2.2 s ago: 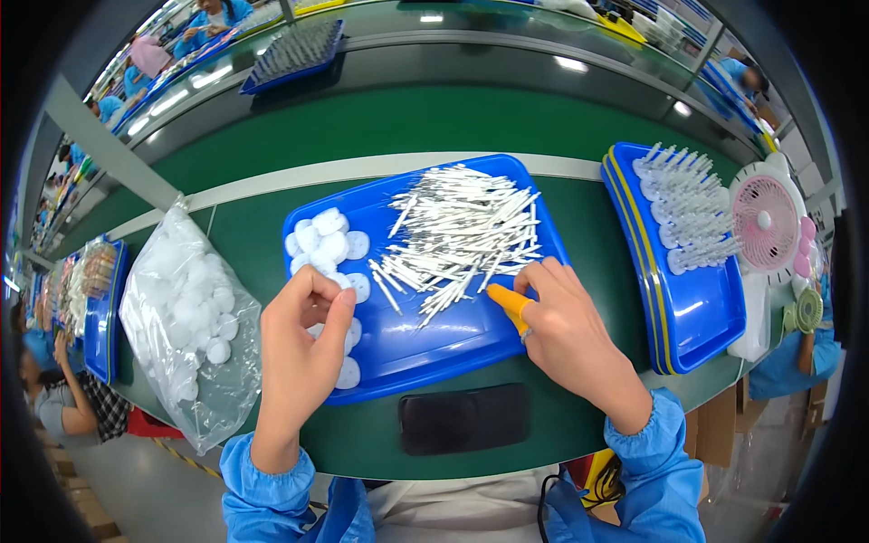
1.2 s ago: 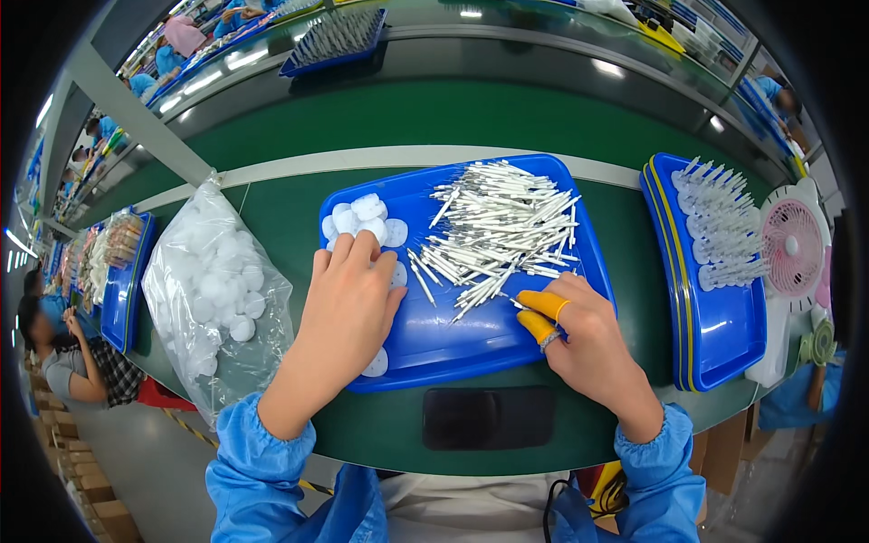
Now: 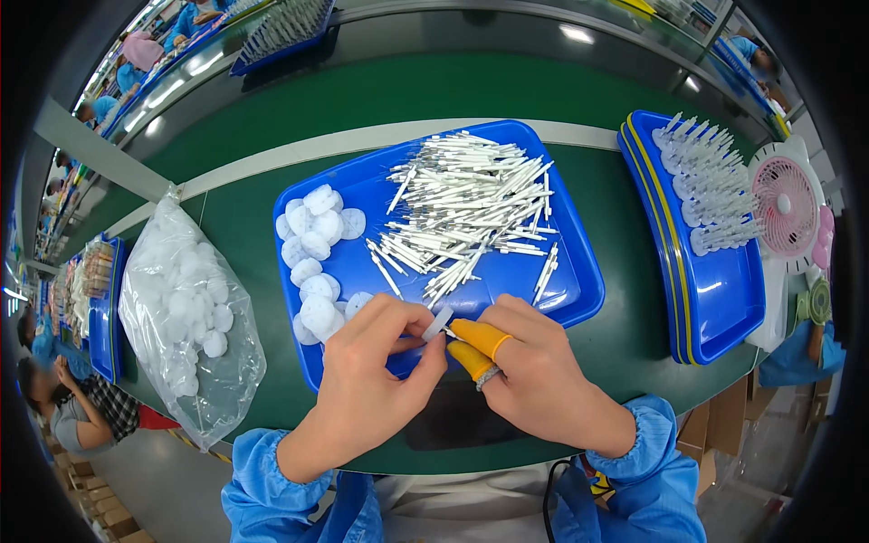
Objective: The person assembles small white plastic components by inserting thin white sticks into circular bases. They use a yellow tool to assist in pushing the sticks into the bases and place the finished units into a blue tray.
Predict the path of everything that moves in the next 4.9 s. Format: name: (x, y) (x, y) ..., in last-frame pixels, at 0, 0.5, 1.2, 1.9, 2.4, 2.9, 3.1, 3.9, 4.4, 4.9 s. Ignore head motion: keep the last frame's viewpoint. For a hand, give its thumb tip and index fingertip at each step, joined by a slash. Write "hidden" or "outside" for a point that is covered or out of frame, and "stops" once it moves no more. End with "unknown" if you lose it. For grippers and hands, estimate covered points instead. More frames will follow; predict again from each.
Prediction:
white round plastic base: (437, 323) (440, 318) (419, 309) (436, 318) (433, 318) (434, 317) (438, 319) (435, 316) (439, 325) (404, 296)
thin white stick: (455, 335) (462, 346) (452, 337) (462, 345) (469, 351) (469, 353) (469, 354) (471, 345) (456, 333) (440, 320)
thin white stick: hidden hidden (523, 273) (462, 321) (460, 334) (460, 322) (463, 327) (464, 324) (454, 333) (443, 315)
left hand: (432, 339)/(428, 325) (425, 335)/(428, 321) (418, 319)/(417, 305) (433, 335)/(429, 317) (425, 330)/(421, 316) (429, 330)/(423, 319) (423, 332)/(427, 316) (434, 331)/(431, 315) (437, 343)/(432, 325) (403, 310)/(398, 290)
right hand: (485, 375)/(463, 338) (481, 348)/(473, 325) (547, 291)/(540, 268) (507, 363)/(482, 332) (503, 372)/(480, 342) (502, 363)/(474, 326) (501, 361)/(481, 332) (505, 362)/(480, 325) (490, 363)/(463, 332) (494, 300)/(491, 292)

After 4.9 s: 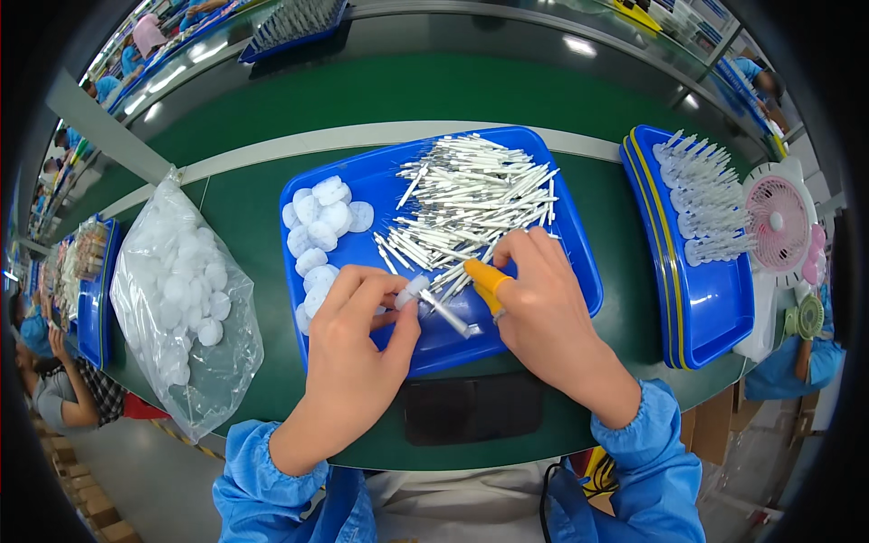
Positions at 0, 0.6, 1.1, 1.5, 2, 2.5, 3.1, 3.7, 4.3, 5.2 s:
white round plastic base: (411, 291) (439, 316) (442, 318) (442, 326) (419, 300) (437, 316) (432, 310) (438, 314) (444, 313) (449, 313)
thin white stick: (460, 257) (460, 336) (461, 325) (455, 333) (450, 326) hidden hidden hidden hidden hidden
thin white stick: hidden (501, 286) (501, 286) (501, 286) (489, 292) (459, 336) (469, 307) (456, 322) (455, 319) hidden
left hand: (408, 304)/(405, 285) (431, 329)/(435, 312) (438, 334)/(433, 318) (444, 345)/(439, 325) (418, 316)/(415, 295) (427, 326)/(426, 312) (427, 324)/(422, 313) (432, 328)/(429, 317) (434, 333)/(434, 309) (444, 344)/(443, 282)
right hand: (497, 299)/(494, 291) (502, 357)/(470, 331) (498, 365)/(475, 325) (485, 360)/(466, 332) (518, 312)/(508, 294) (502, 371)/(481, 347) (506, 358)/(490, 322) (489, 349)/(462, 319) (484, 357)/(474, 334) (511, 368)/(480, 321)

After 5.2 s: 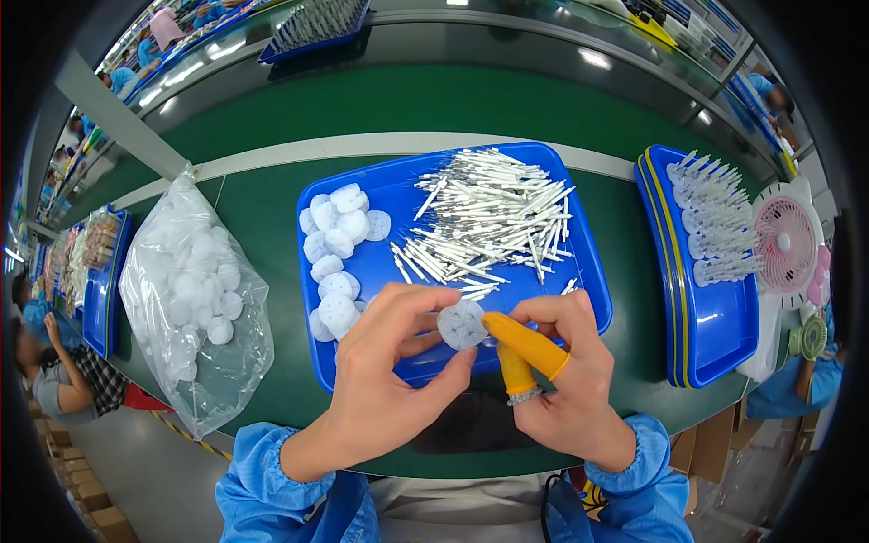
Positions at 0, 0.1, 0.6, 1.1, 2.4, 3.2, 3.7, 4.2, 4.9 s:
white round plastic base: (462, 324) (461, 325) (464, 329) (469, 336) (475, 342) (475, 341) (547, 372) (736, 291) (743, 289)
left hand: (455, 355)/(458, 295) (460, 355)/(458, 297) (466, 360)/(461, 297) (466, 368)/(464, 305) (469, 374)/(469, 303) (472, 374)/(471, 302) (481, 403)/(477, 315) (454, 369)/(457, 320) (377, 323)/(368, 304)
right hand: (519, 380)/(492, 334) (518, 385)/(490, 342) (525, 385)/(496, 342) (526, 375)/(502, 339) (524, 386)/(494, 348) (520, 390)/(491, 362) (572, 381)/(578, 350) (751, 296)/(753, 282) (550, 341)/(535, 325)

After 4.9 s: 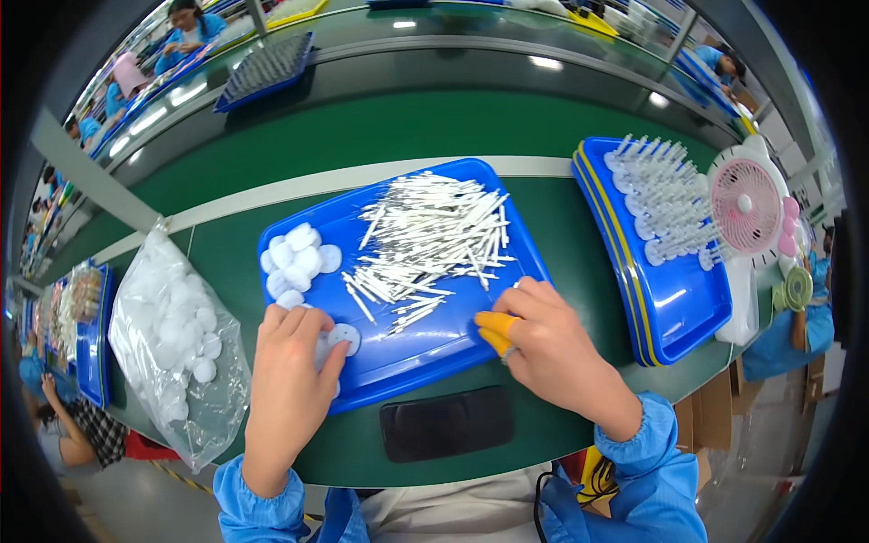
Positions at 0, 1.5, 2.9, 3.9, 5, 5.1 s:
white round plastic base: (344, 339) (396, 342) (366, 325) (396, 343) stops
thin white stick: hidden (423, 354) (398, 348) hidden (415, 378) (416, 378)
thin white stick: hidden hidden (423, 327) (412, 352) (424, 376) (425, 376)
thin white stick: hidden hidden hidden (418, 308) (415, 358) (417, 357)
left hand: (339, 348)/(328, 332) (389, 357)/(397, 334) (369, 338)/(365, 324) (392, 359)/(387, 346) (386, 357)/(389, 339) (387, 355)/(392, 339)
right hand: (504, 343)/(486, 330) (460, 381)/(429, 351) (456, 342)/(440, 323) (447, 388)/(426, 363) (459, 392)/(428, 361) (461, 389)/(431, 359)

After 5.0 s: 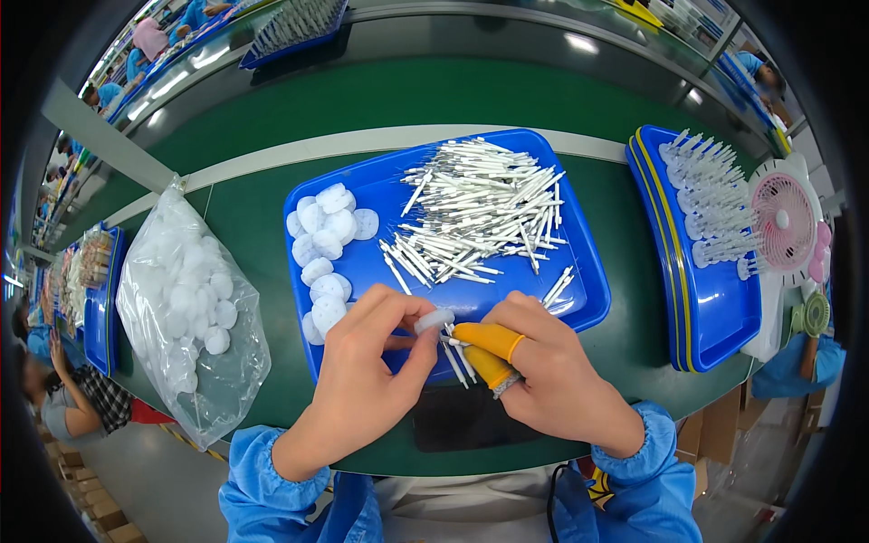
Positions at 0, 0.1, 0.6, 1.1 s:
thin white stick: (455, 362) (456, 362) (452, 353) (448, 345)
thin white stick: (464, 361) (465, 361) (460, 351) (454, 340)
left hand: (424, 337)/(430, 318) (425, 335)/(434, 318) (439, 339)/(431, 323) (419, 327)/(415, 306)
right hand: (499, 381)/(471, 345) (501, 377)/(474, 342) (485, 374)/(467, 342) (481, 341)/(462, 316)

